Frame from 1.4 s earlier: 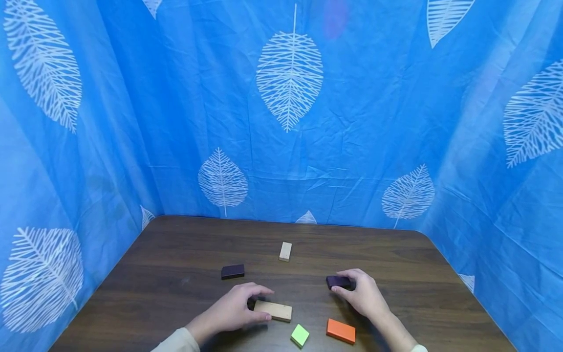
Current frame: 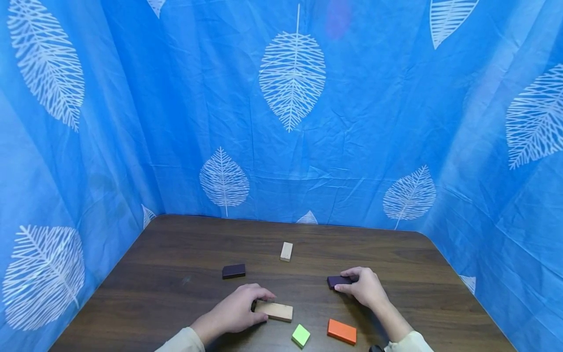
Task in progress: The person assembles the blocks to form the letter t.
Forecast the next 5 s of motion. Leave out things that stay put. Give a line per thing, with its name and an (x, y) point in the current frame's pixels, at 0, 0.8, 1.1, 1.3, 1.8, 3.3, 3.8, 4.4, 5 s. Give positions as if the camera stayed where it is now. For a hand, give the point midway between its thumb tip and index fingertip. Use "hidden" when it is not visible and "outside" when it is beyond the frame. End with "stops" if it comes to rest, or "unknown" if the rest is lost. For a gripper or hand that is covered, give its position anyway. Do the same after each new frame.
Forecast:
left hand: (274, 313) (273, 318) (275, 322) (274, 322) (273, 321) (278, 319) (277, 308) (275, 300) (260, 283)

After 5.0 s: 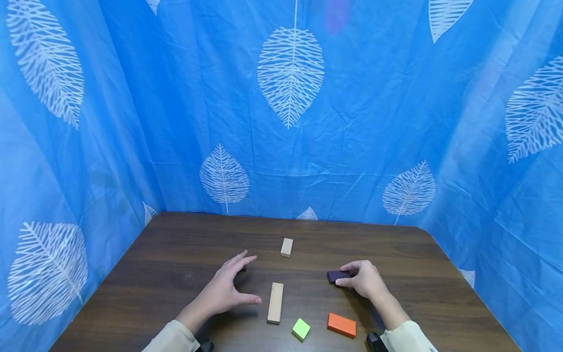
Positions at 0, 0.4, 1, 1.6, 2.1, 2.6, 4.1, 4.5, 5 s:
dark purple block: (235, 266) (235, 266) (235, 266) (235, 266) (234, 265) (235, 266) (262, 270) (267, 274) (268, 276)
left hand: (261, 278) (253, 272) (240, 269) (236, 267) (235, 268) (235, 268) (263, 273) (268, 276) (269, 280)

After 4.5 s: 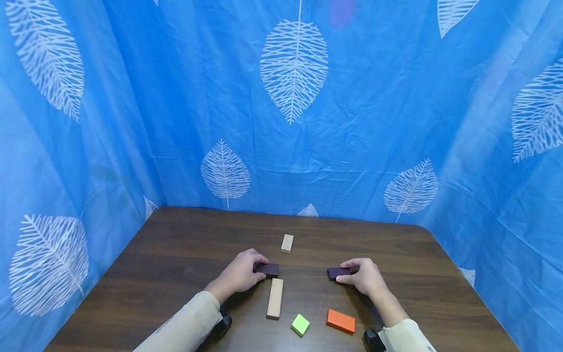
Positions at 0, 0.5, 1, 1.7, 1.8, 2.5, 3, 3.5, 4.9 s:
left hand: (268, 271) (269, 275) (270, 275) (278, 285) stops

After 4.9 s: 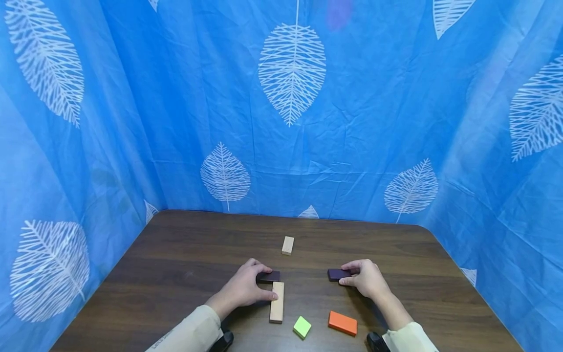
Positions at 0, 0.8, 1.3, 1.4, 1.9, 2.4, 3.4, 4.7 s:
dark purple block: (340, 275) (330, 271) (313, 271) (309, 272) (299, 274) (292, 277) stops
right hand: (343, 278) (334, 273) (315, 274) (312, 275) (301, 278) (293, 280) (293, 283) (291, 272)

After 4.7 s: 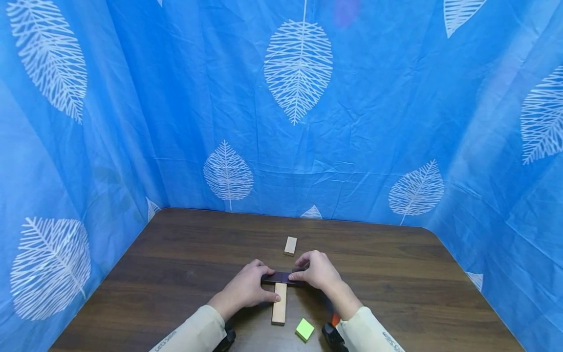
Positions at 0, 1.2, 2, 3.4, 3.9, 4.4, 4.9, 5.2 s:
short light wooden block: (290, 245) (290, 245) (287, 253) (281, 262) stops
right hand: (293, 274) (294, 246) (289, 255) (284, 263) stops

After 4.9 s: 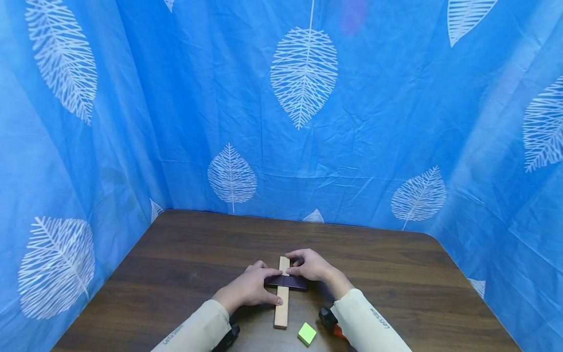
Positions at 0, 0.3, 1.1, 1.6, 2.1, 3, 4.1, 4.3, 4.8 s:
lime green cube: (306, 334) (306, 334) (306, 334) (306, 334) (306, 334) (306, 331) (287, 340) (285, 343) (280, 339)
right hand: (287, 266) (288, 265) (307, 293) (310, 319) (309, 335) (307, 340) (290, 350) (288, 351) (283, 351)

